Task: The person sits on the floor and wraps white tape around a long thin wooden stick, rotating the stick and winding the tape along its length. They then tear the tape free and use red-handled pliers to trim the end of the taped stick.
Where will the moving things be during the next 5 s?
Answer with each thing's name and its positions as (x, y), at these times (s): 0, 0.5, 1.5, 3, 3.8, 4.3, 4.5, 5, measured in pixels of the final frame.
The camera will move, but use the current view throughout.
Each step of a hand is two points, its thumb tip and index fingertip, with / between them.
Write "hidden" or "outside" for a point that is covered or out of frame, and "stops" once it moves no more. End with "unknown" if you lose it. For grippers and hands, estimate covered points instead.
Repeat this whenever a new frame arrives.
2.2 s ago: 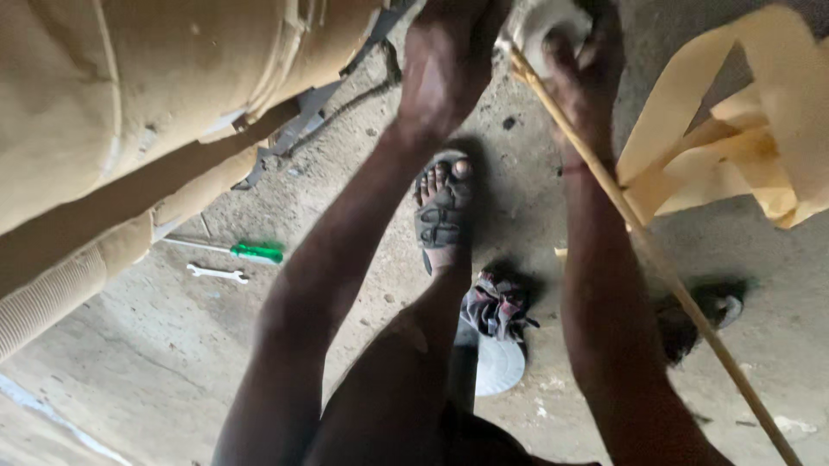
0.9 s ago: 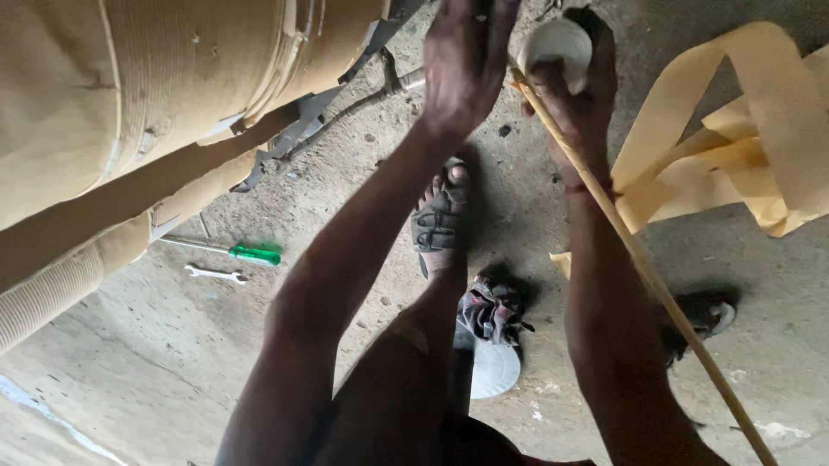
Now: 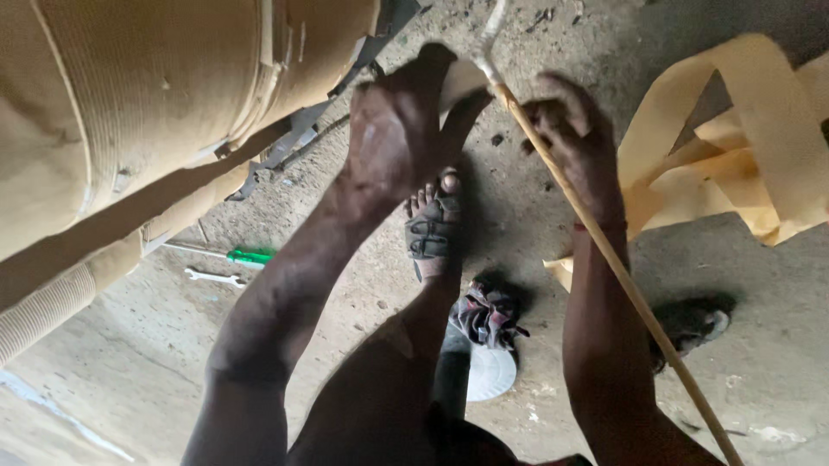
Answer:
white tape roll: (459, 85) (572, 69) (560, 135) (604, 104) (602, 117) (498, 201) (503, 203) (515, 210)
left hand: (488, 102)/(461, 85) (533, 3)/outside (524, 55)/(518, 46) (627, 92)/(639, 42) (639, 138)/(611, 89) (505, 224)/(482, 176) (557, 174)/(542, 138) (541, 192)/(505, 158)
right hand: (540, 131)/(532, 92) (547, 83)/(572, 39) (548, 126)/(562, 93) (541, 133)/(609, 46) (549, 154)/(607, 74) (500, 235)/(497, 203) (570, 191)/(603, 130) (495, 237)/(516, 214)

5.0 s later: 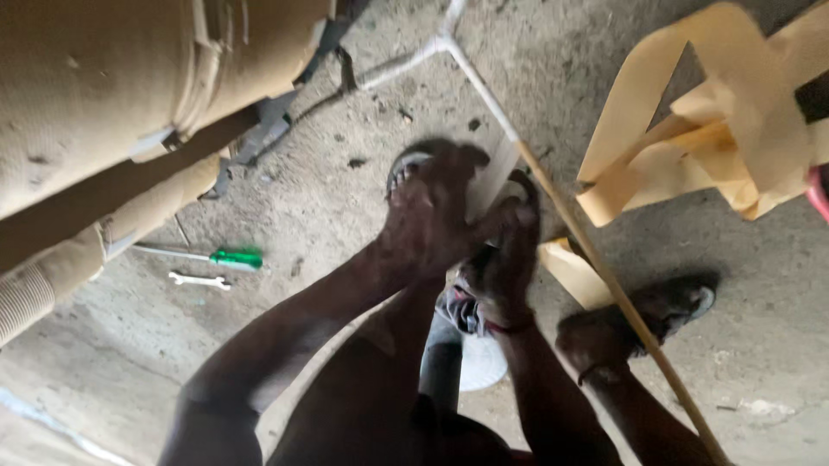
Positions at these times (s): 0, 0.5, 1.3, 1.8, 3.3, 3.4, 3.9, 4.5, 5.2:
white tape roll: (492, 194) (588, 116) (500, 203) (487, 183) (512, 224) (504, 222) (603, 187) (624, 196) (565, 247)
long thin stick: (622, 300) (622, 300) (616, 297) (639, 330) stops
left hand: (513, 173)/(478, 141) (613, 78)/(613, 34) (529, 134)/(516, 111) (505, 195)/(490, 148) (539, 237)/(515, 204) (509, 244)/(494, 221) (629, 135)/(613, 131) (626, 215)/(621, 175) (557, 243)/(547, 231)
right hand: (476, 224)/(495, 198) (543, 145)/(612, 53) (520, 209)/(498, 177) (555, 207)/(532, 169) (476, 266)/(521, 228) (484, 259)/(509, 235) (585, 189)/(613, 153) (619, 230)/(656, 144) (588, 245)/(611, 197)

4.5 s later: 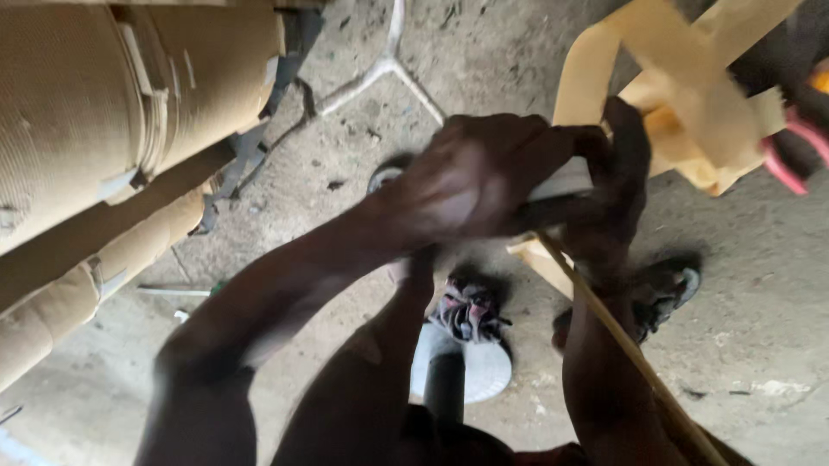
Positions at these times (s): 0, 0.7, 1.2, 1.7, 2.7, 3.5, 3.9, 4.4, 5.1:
white tape roll: (565, 181) (517, 235) (491, 247) (579, 229) (529, 239) (536, 144) (518, 160) (523, 182) (546, 154)
long thin stick: (601, 313) (601, 313) (601, 313) (601, 313) (621, 348) outside stops
left hand: (569, 199)/(562, 163) (510, 232)/(499, 222) (528, 255)/(503, 222) (593, 237)/(585, 207) (477, 197)/(478, 181) (503, 240)/(488, 226) (518, 353)/(513, 347) (534, 331)/(528, 323) (517, 183)/(501, 173)
right hand: (561, 213)/(588, 129) (546, 233)/(564, 185) (508, 271)/(537, 231) (573, 246)/(606, 170) (538, 230)/(532, 205) (562, 130)/(537, 125) (542, 159)/(528, 152) (546, 181)/(537, 173) (568, 157)/(567, 132)

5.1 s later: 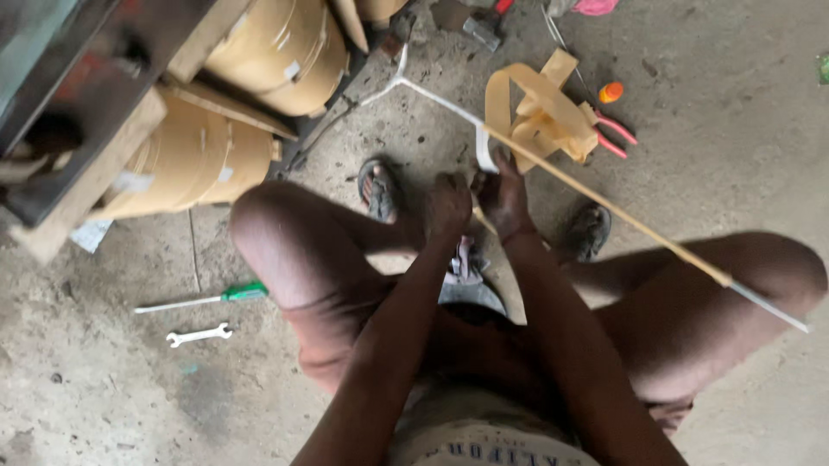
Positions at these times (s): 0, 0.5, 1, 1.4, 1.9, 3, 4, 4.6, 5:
white tape roll: (487, 153) (487, 184) (480, 146) (463, 111) (522, 147) (518, 147) (489, 103) (443, 101) (489, 17)
long thin stick: (589, 194) (589, 194) (589, 194) (589, 194) (589, 194) (568, 221) outside outside (604, 25)
left hand: (474, 179)/(463, 183) (492, 168)/(476, 174) (488, 151)/(471, 152) (477, 122)/(457, 104) (518, 117)/(511, 108) (535, 143)/(516, 127) (465, 38)/(464, 27) (440, 90)/(439, 80) (483, 5)/(481, 9)
right hand: (498, 150)/(495, 141) (492, 185)/(474, 180) (492, 158)/(479, 157) (529, 130)/(526, 126) (512, 150)/(522, 133) (497, 158)/(521, 126) (489, 89)/(492, 78) (478, 104)/(453, 113) (471, 26)/outside

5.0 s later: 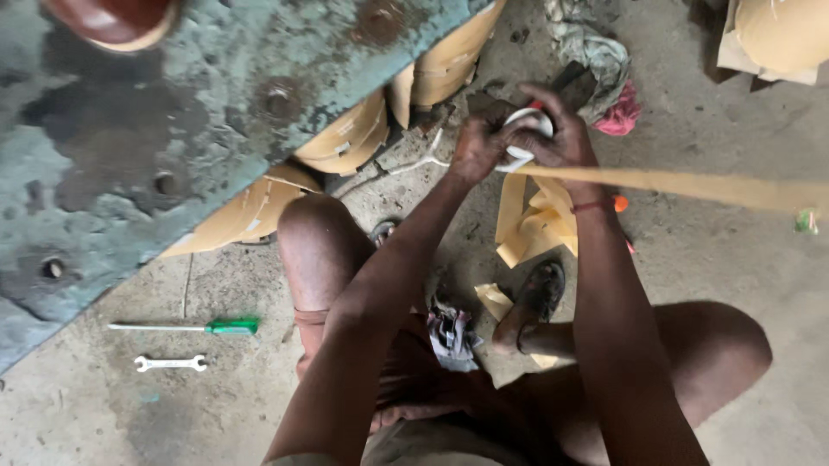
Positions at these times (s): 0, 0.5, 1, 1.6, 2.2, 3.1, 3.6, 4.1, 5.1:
white tape roll: (527, 132) (518, 214) (494, 198) (557, 150) (497, 211) (542, 219) (513, 188) (574, 181) (544, 153)
long thin stick: (635, 181) (636, 182) (616, 171) (638, 188) (615, 181) (646, 239) (629, 192) (650, 237) (635, 222)
left hand: (523, 121)/(519, 120) (506, 169)/(511, 162) (496, 166)/(489, 183) (514, 144)/(514, 136) (503, 184)/(485, 185) (526, 195)/(531, 187) (505, 210)/(497, 187) (553, 147)/(551, 145) (548, 173)/(527, 156)
right hand: (511, 139)/(522, 100) (536, 199)/(524, 195) (518, 206)/(502, 181) (541, 157)/(548, 140) (517, 214)/(498, 210) (559, 201)/(548, 200) (532, 206)/(509, 203) (561, 178)/(570, 141) (577, 165)/(564, 138)

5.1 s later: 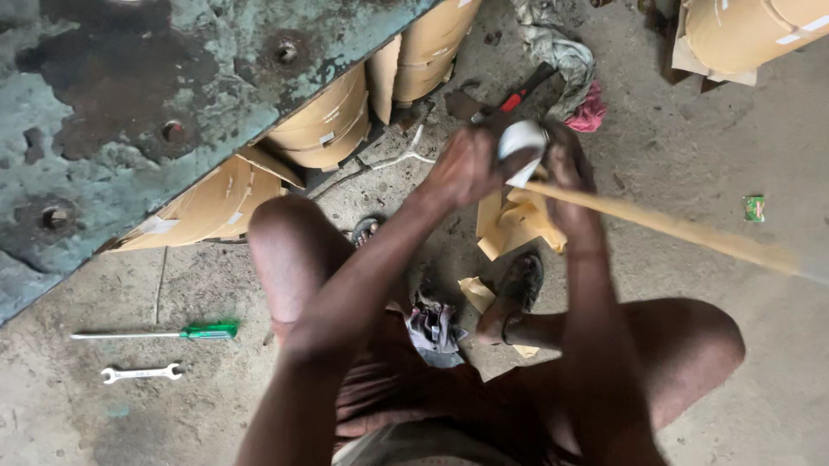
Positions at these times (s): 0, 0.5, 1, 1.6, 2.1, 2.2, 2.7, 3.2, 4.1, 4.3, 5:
white tape roll: (522, 145) (546, 218) (506, 190) (577, 174) (518, 224) (507, 215) (540, 149) (567, 240) (560, 152) (608, 174) (525, 199)
long thin stick: (609, 207) (620, 231) (613, 191) (626, 218) (621, 209) (622, 205) (623, 213) (641, 221) (628, 209) (631, 223) (624, 199)
left hand: (526, 164)/(506, 149) (530, 204)/(536, 194) (505, 203)/(498, 185) (548, 169)/(544, 164) (519, 183)/(512, 204) (523, 207)/(508, 224) (555, 158)/(539, 137) (544, 210)/(549, 197) (575, 156)/(560, 144) (563, 170)/(563, 162) (535, 207)/(523, 202)
right hand: (553, 154)/(540, 131) (566, 193)/(560, 191) (528, 218)/(502, 216) (565, 174)/(569, 152) (538, 224)/(524, 213) (536, 222)/(516, 209) (572, 151)/(558, 132) (585, 213)/(576, 208) (577, 169)/(569, 133) (586, 170)/(602, 139) (546, 242)/(520, 227)

